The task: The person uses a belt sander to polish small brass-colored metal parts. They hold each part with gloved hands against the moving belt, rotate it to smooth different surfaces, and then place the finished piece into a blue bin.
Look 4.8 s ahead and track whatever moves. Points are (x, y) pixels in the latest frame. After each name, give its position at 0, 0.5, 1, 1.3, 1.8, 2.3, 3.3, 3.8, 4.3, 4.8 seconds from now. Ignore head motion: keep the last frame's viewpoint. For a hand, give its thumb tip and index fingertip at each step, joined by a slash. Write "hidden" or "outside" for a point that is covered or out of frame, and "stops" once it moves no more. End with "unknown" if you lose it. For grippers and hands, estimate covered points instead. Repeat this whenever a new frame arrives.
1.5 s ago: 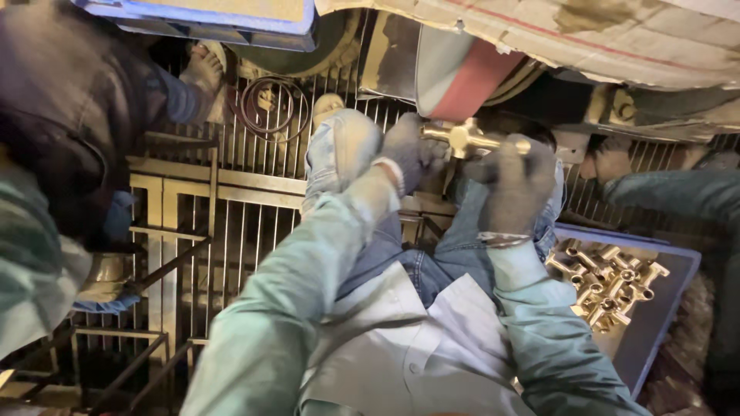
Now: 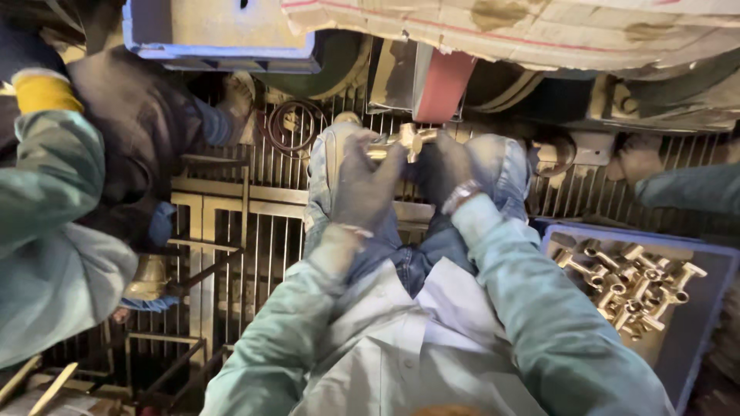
brass cross-shaped faucet body: (409, 142) (448, 144) (448, 137) (451, 136) (456, 134) (415, 150) (403, 122) (407, 126) (415, 187) (432, 217)
left hand: (399, 148)/(380, 141) (401, 113)/(416, 122) (397, 109)/(410, 116) (393, 101)/(412, 122) (410, 114)/(409, 110) (376, 149)/(370, 134) (369, 100)/(369, 111) (367, 108)/(373, 115) (364, 164)/(377, 152) (401, 174)/(403, 178)
right hand: (440, 129)/(410, 134) (494, 147)/(487, 141) (485, 123)/(484, 120) (476, 113)/(469, 116) (489, 130)/(478, 131) (466, 138)/(443, 144) (452, 117)/(438, 126) (457, 113)/(443, 125) (434, 221)/(450, 171) (430, 236)/(434, 227)

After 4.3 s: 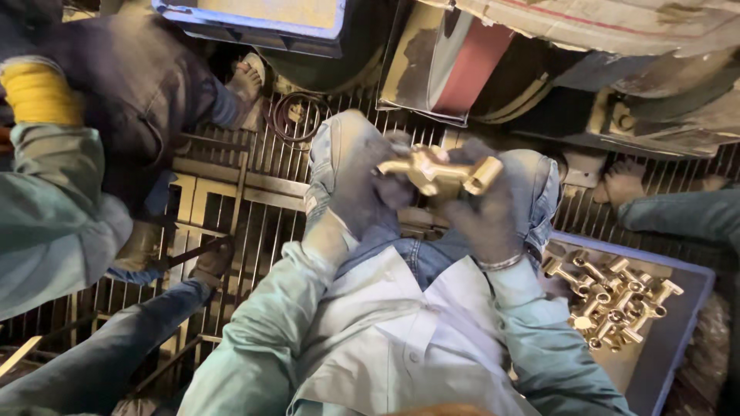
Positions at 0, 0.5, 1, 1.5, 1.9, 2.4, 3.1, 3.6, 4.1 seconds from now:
brass cross-shaped faucet body: (430, 171) (440, 205) (461, 140) (459, 132) (463, 128) (467, 129) (427, 124) (424, 121) (422, 115)
left hand: (383, 145)/(396, 136) (417, 157)/(417, 164) (418, 102)/(436, 122) (414, 99)/(426, 116) (408, 96)/(422, 118) (427, 108)/(424, 104) (393, 117)/(391, 114) (392, 103)/(388, 100) (389, 92)/(391, 100)
right hand: (445, 206)/(466, 158) (436, 225)/(439, 218) (506, 140)/(493, 139) (489, 139)/(489, 128) (483, 129)/(479, 106) (495, 135)/(497, 129) (477, 105)/(445, 120) (468, 105)/(446, 117) (468, 110)/(452, 119)

